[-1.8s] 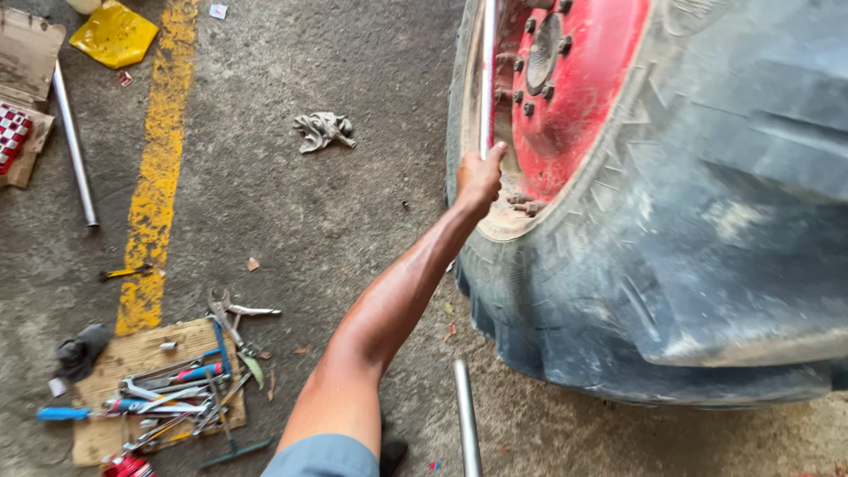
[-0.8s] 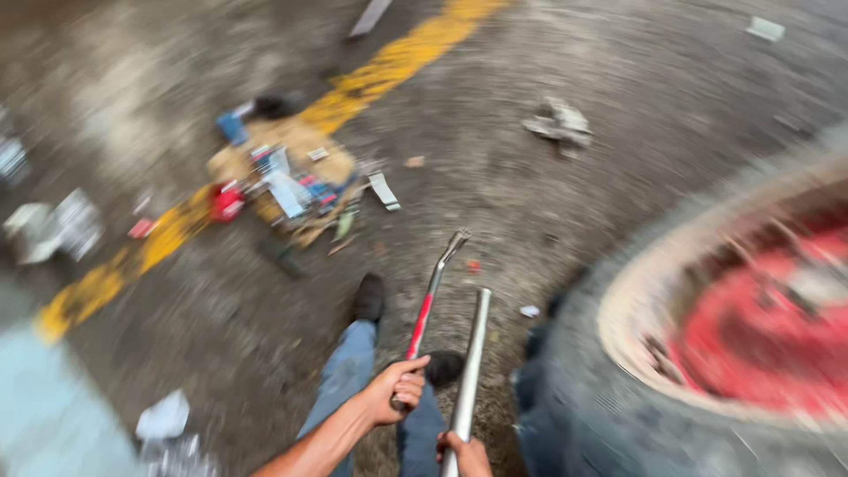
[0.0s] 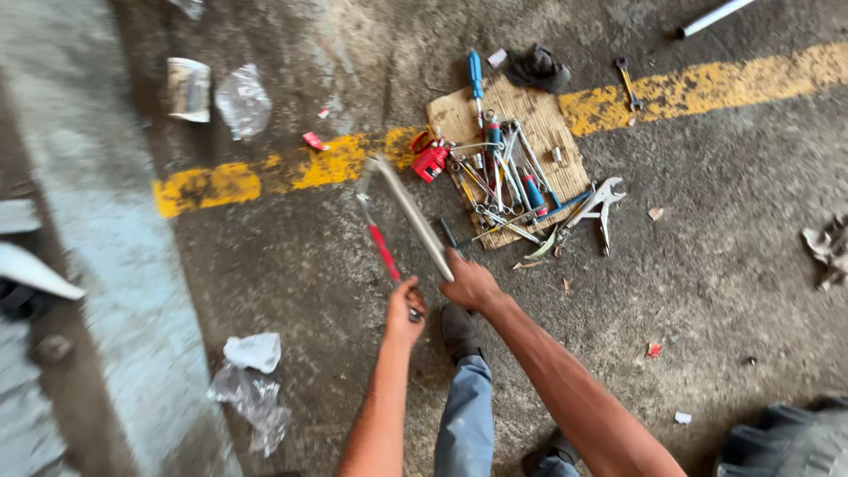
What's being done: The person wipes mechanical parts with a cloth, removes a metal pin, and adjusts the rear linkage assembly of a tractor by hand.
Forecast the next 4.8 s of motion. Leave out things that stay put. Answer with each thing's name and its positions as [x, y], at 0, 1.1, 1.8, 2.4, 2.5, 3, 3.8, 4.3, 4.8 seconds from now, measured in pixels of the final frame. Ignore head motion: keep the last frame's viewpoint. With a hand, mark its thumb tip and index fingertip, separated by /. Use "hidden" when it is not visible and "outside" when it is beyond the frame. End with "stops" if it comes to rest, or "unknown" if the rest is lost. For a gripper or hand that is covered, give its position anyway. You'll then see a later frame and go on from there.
right hand: [446, 286]/[450, 253] outside outside outside outside outside outside outside outside

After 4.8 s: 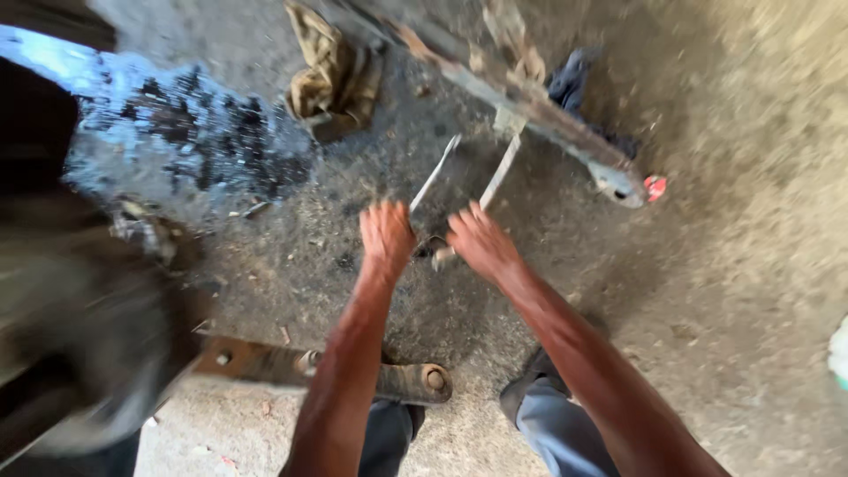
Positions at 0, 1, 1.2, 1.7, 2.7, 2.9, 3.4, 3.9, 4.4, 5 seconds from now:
open-ended spanner with yellow band: [432, 179] outside outside outside outside outside outside hidden hidden hidden
combination spanner with yellow band: [494, 183] outside outside outside outside outside outside hidden hidden hidden
left hand: [404, 223]/[398, 211] outside outside outside outside outside outside outside outside outside
right hand: [462, 241]/[459, 241] outside outside outside outside outside outside outside outside outside

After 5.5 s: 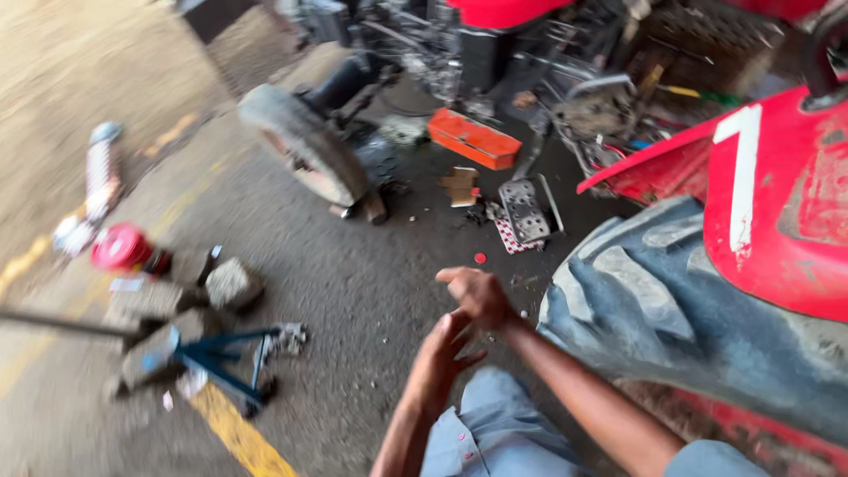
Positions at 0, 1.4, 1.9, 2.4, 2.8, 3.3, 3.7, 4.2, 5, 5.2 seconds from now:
grey-white wiping cloth: hidden [747, 231] [747, 231] [689, 221] [728, 221] [621, 316] [642, 447] outside outside outside
left hand: [439, 315]/[469, 307] [559, 238]/[567, 242] [648, 192]/[650, 198] [702, 173]/[705, 184] [704, 178]/[715, 172] [686, 272]/[706, 271] [663, 445]/[685, 459] outside outside outside
right hand: [457, 288]/[453, 285] [646, 228]/[640, 235] [761, 227]/[770, 228] [765, 176]/[757, 172] [847, 141]/[838, 141] [722, 254]/[707, 246] [680, 462]/[715, 454] outside outside outside

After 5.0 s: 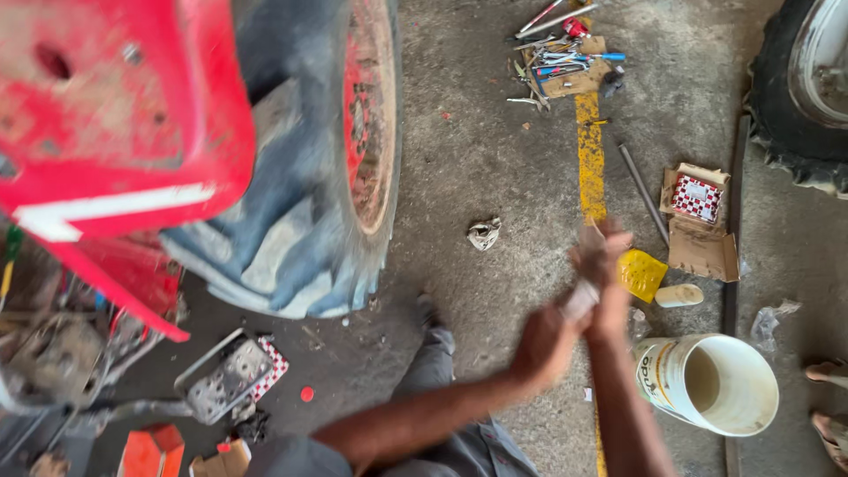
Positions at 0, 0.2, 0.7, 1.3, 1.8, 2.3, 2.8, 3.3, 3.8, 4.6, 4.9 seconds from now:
grey-white wiping cloth: [586, 285] [601, 261] [565, 219] [379, 234] [245, 273] [162, 211] [42, 154] [9, 138] outside outside outside
left hand: [591, 300]/[592, 280] [598, 272]/[600, 240] [549, 263]/[554, 231] [321, 288]/[315, 265] [196, 335]/[208, 322] [32, 233]/[20, 236] outside outside outside outside outside
right hand: [622, 243]/[600, 229] [640, 220]/[609, 192] [605, 184]/[583, 210] [284, 203]/[270, 205] [139, 333]/[144, 358] [42, 223]/[53, 239] outside outside outside outside outside

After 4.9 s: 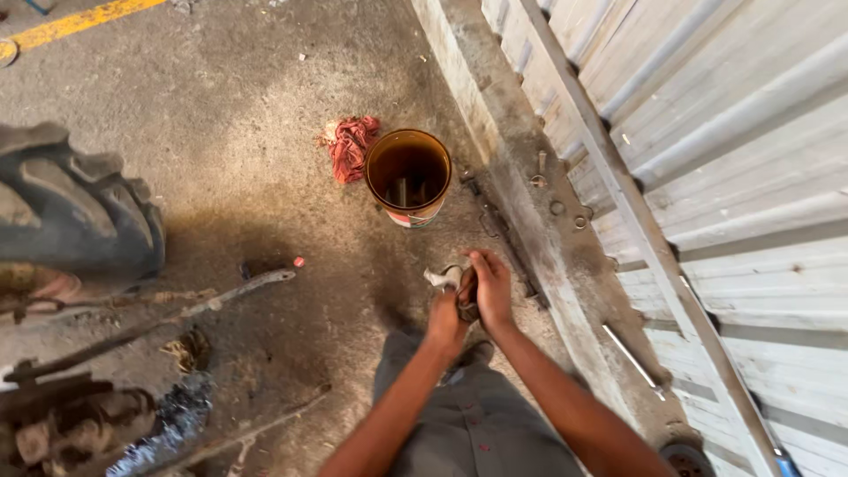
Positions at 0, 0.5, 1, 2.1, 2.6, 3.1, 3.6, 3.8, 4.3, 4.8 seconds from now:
grey-white wiping cloth: [453, 282] [405, 289] [388, 256] [395, 338] [432, 387] outside outside outside outside outside
left hand: [455, 286]/[467, 285] [394, 264]/[406, 269] [382, 222]/[384, 213] [393, 349]/[374, 328] [424, 400]/[420, 375] outside/[304, 475] outside outside outside outside
right hand: [474, 257]/[461, 258] [485, 290]/[487, 292] [431, 243]/[424, 241] [371, 315]/[373, 329] [383, 381]/[370, 418] [323, 456]/[312, 465] outside outside outside outside

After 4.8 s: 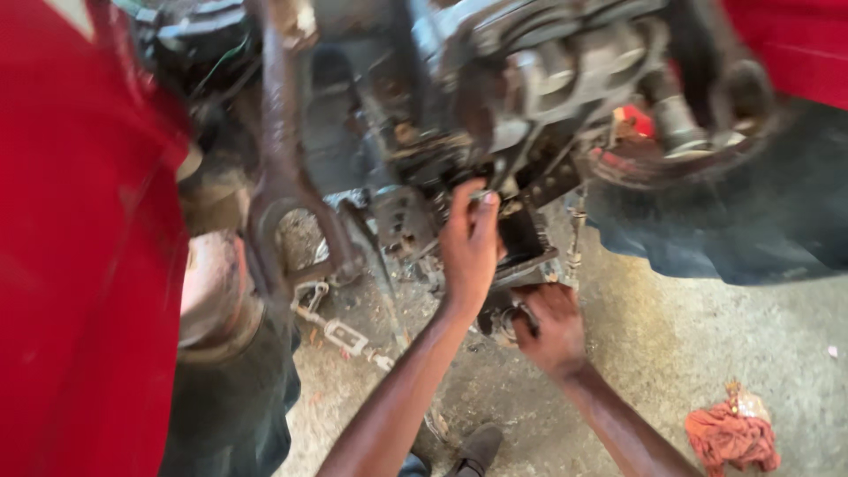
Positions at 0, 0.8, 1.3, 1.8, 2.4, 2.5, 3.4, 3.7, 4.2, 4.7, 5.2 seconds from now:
grey-white wiping cloth: [522, 315] [525, 378] [527, 419] outside outside outside outside outside outside outside outside
left hand: [494, 199]/[490, 188] [474, 194]/[473, 196] [508, 412]/[513, 398] outside outside outside outside outside unknown
right hand: [522, 314]/[515, 291] [511, 318]/[512, 292] [542, 437]/[538, 408] outside outside outside outside outside outside outside outside

